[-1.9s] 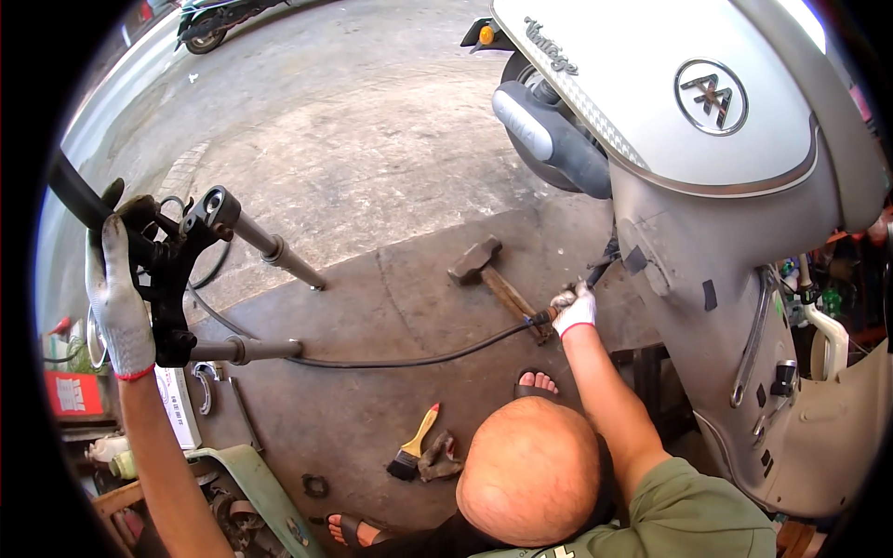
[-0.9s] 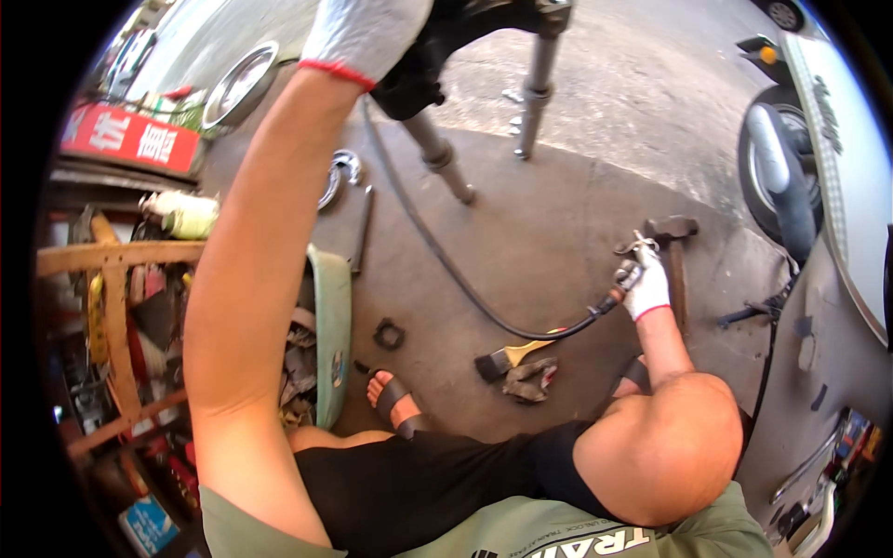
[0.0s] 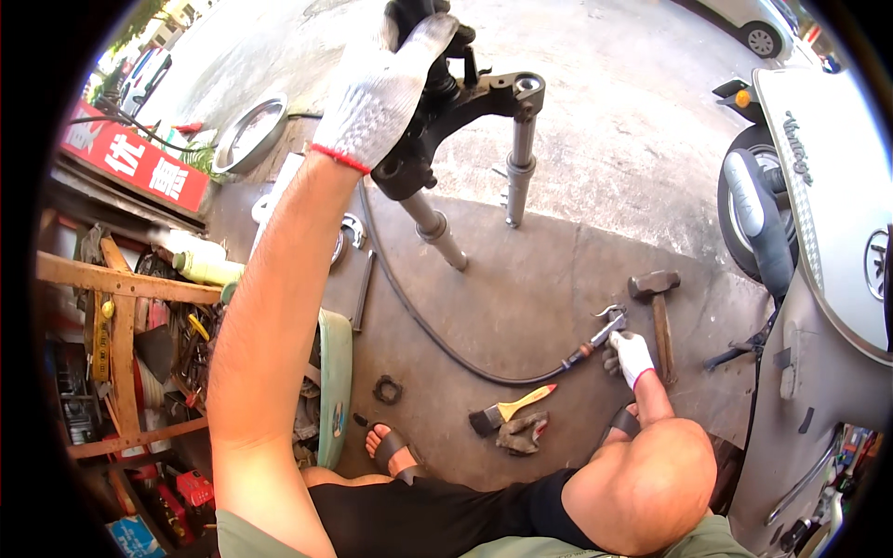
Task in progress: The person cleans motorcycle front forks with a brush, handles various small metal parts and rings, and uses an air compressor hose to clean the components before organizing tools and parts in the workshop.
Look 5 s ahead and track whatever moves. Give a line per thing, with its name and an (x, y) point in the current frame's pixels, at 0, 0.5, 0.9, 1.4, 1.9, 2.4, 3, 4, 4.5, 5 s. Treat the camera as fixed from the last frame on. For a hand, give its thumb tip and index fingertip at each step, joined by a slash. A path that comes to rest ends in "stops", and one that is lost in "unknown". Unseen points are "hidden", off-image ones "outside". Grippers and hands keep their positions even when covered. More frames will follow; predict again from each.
motorcycle front fork: (453, 114) (451, 109) (441, 106) (376, 93) (334, 159) (331, 201) (330, 204) (324, 206) (328, 200) (320, 206)
left hand: (443, 18)/(445, 14) outside/(439, 6) outside/(431, 11) (329, 22)/(333, 32) (281, 133)/(287, 130) (301, 197)/(275, 195) (303, 194)/(299, 193) (304, 223)/(297, 218) (310, 227)/(307, 222) (306, 237)/(300, 231)
right hand: (613, 331)/(608, 342) (604, 327)/(599, 329) (601, 327)/(597, 328) (599, 330)/(595, 329) (607, 327)/(604, 326) (611, 328)/(608, 328) (609, 326)/(607, 327) (605, 328)/(601, 326) (605, 330)/(603, 326) (580, 331)/(620, 308)

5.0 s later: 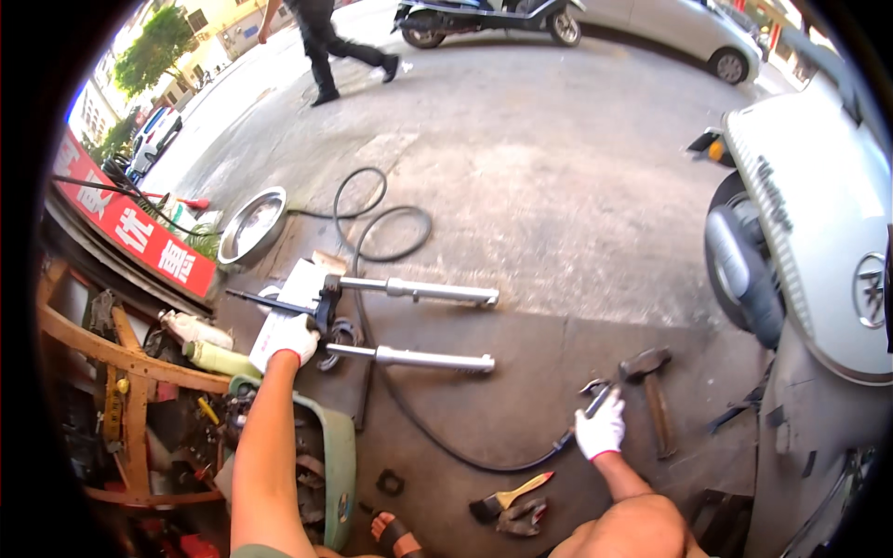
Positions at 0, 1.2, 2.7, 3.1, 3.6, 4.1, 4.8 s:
air blow gun with black hose: (596, 403) (380, 290) (499, 332) (492, 353) (555, 350) (633, 402) (622, 398)
dark metal ring nut: (391, 483) (391, 483) hidden hidden (435, 445) (524, 361) (582, 352)
left hand: (316, 335)/(310, 328) (330, 341)/(328, 332) (406, 471)/(409, 459) (400, 474)/(400, 467) (436, 436)/(434, 423) (512, 348)/(518, 336) (572, 350)/(573, 340)
right hand: (582, 414)/(621, 387) (369, 294)/(370, 296) (491, 328)/(487, 331) (480, 354)/(480, 357) (541, 360)/(542, 359) (635, 390)/(623, 374) (614, 400)/(613, 390)

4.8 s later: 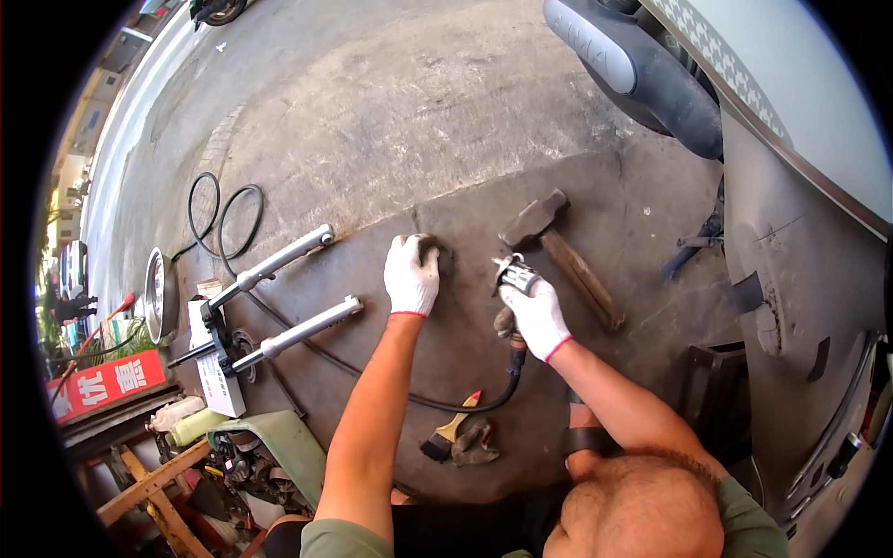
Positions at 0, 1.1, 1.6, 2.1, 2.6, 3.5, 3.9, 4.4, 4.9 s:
air blow gun with black hose: (516, 282) (483, 263) (476, 268) (497, 260) (474, 281) (470, 266) (467, 266) (486, 270) (483, 275)
dark metal ring nut: (435, 252) (440, 252) (434, 260) (434, 257) (419, 260) (417, 260) (415, 258) (412, 260) (432, 267)
left hand: (433, 250)/(428, 238) (435, 246)/(426, 233) (426, 265)/(413, 248) (425, 254)/(417, 243) (411, 258)/(415, 245) (405, 257)/(412, 244) (408, 258)/(413, 246) (412, 249)/(406, 232) (408, 246)/(434, 230)
right hand: (505, 289)/(501, 275) (469, 269)/(473, 263) (461, 279)/(463, 280) (481, 261)/(477, 269) (454, 289)/(450, 272) (454, 272)/(458, 259) (450, 278)/(453, 264) (458, 279)/(453, 276) (462, 281)/(462, 282)

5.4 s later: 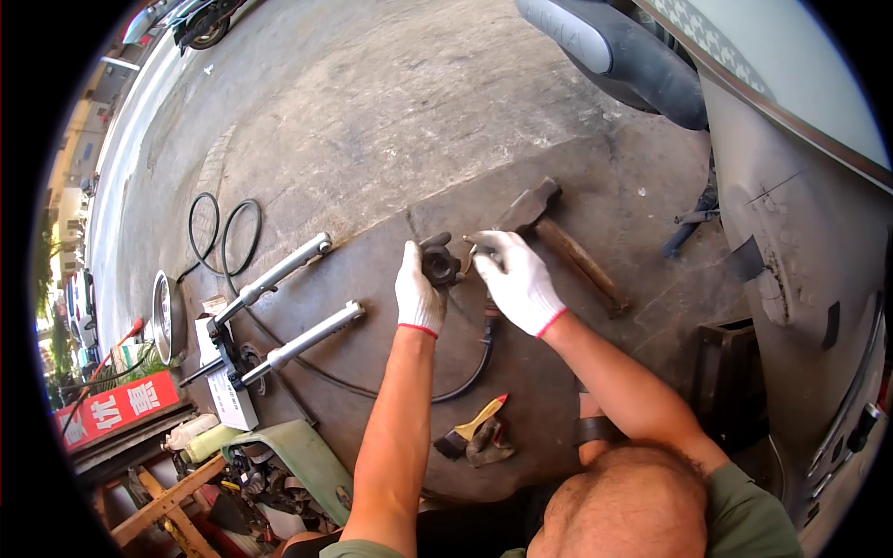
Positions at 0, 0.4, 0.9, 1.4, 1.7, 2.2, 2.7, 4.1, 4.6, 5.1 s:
dark metal ring nut: (440, 265) (468, 267) (481, 259) (491, 241) (489, 247) (486, 246) (490, 243) (499, 246) (498, 242) (492, 247)
left hand: (406, 242)/(440, 236) (438, 238)/(463, 235) (454, 239)/(477, 229) (486, 261)/(484, 249) (491, 266)/(488, 252) (488, 261)/(486, 254) (503, 261)/(494, 254) (488, 256)/(494, 251) (495, 256)/(496, 241) (491, 261)/(484, 249)
right hand: (480, 258)/(483, 240) (465, 238)/(458, 248) (493, 234)/(488, 242) (482, 246)/(489, 233) (493, 233)/(490, 242) (484, 245)/(480, 233) (492, 222)/(484, 225) (502, 214)/(492, 233) (510, 208)/(496, 229) (492, 225)/(495, 235)

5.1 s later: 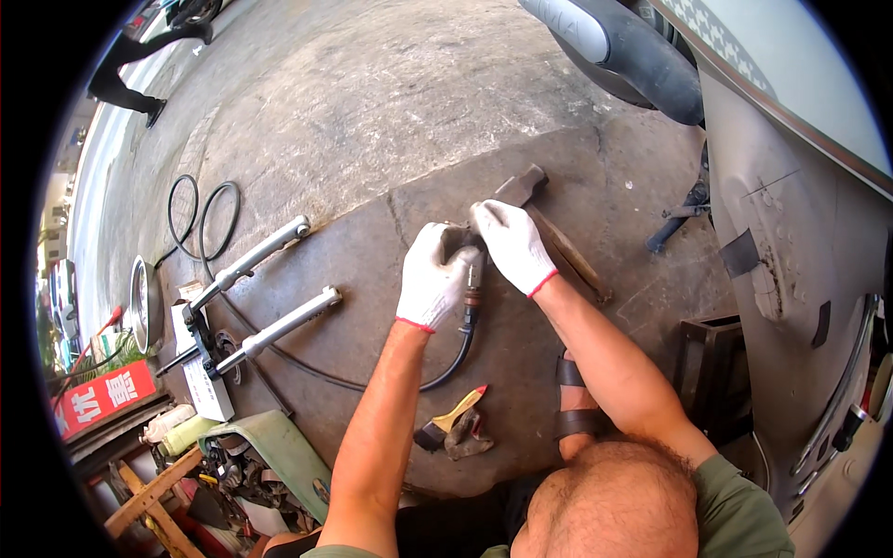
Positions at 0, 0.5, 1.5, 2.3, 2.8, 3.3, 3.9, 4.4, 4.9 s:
dark metal ring nut: (470, 236) (470, 233) (465, 228) (474, 231) (467, 237) (476, 234) (484, 227) (495, 234) (492, 237)
left hand: (469, 250)/(462, 239) (481, 256)/(468, 240) (447, 230)/(449, 229) (459, 241)/(460, 235) (447, 239)/(446, 230) (471, 255)/(460, 230) (468, 250)/(466, 232) (479, 258)/(468, 229) (482, 254)/(467, 224)
right hand: (470, 213)/(474, 224) (472, 226)/(467, 212) (476, 228)/(475, 228) (483, 240)/(475, 230) (483, 256)/(471, 236) (486, 238)/(483, 216) (502, 221)/(492, 224) (504, 232)/(497, 213) (502, 233)/(494, 211)

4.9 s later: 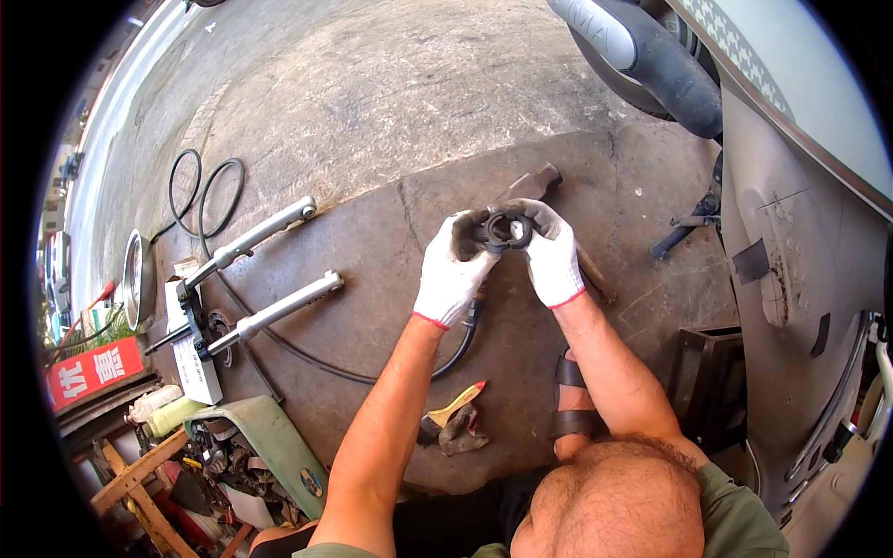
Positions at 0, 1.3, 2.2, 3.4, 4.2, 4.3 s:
air blow gun with black hose: (485, 267) (485, 267) (434, 257) (449, 239) (421, 232) (434, 229)
dark metal ring nut: (507, 230) (425, 231) (393, 236) stops
left hand: (495, 246)/(482, 216) (424, 227)/(424, 218) (392, 224)/(399, 217) (394, 233)/(399, 221) stops
right hand: (516, 228)/(511, 205) (494, 247)/(515, 227) (439, 273)/(432, 237) (446, 255)/(442, 227) (430, 243)/(425, 223) (437, 246)/(432, 225)

